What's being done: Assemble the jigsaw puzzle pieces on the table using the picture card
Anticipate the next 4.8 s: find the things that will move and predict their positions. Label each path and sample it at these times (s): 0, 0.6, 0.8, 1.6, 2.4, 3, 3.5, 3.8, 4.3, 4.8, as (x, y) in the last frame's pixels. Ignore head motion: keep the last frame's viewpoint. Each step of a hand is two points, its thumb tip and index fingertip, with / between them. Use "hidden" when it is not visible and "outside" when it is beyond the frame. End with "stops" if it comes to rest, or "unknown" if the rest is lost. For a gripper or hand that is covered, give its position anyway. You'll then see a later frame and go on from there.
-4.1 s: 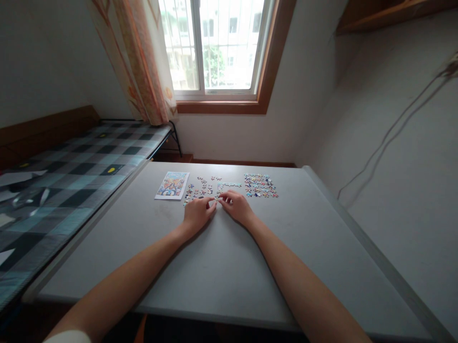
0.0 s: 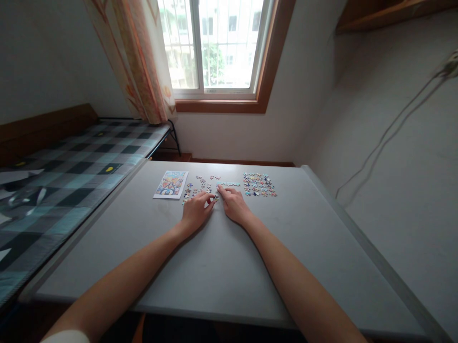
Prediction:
right hand: (227, 201)/(217, 186) (226, 201)/(216, 188) (225, 201)/(216, 189) (219, 201)/(216, 199) stops

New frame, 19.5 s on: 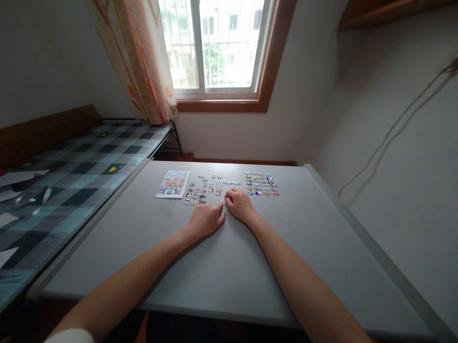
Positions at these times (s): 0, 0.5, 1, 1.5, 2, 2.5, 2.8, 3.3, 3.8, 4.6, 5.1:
right hand: (228, 198)/(225, 202) (228, 198)/(226, 202) (228, 198)/(225, 201) (228, 198)/(226, 202) (228, 198)/(226, 202) (228, 198)/(225, 202) (228, 198)/(225, 201) (228, 198)/(226, 201) (228, 198)/(226, 202) (229, 195)/(224, 196) (216, 175)/(217, 173)

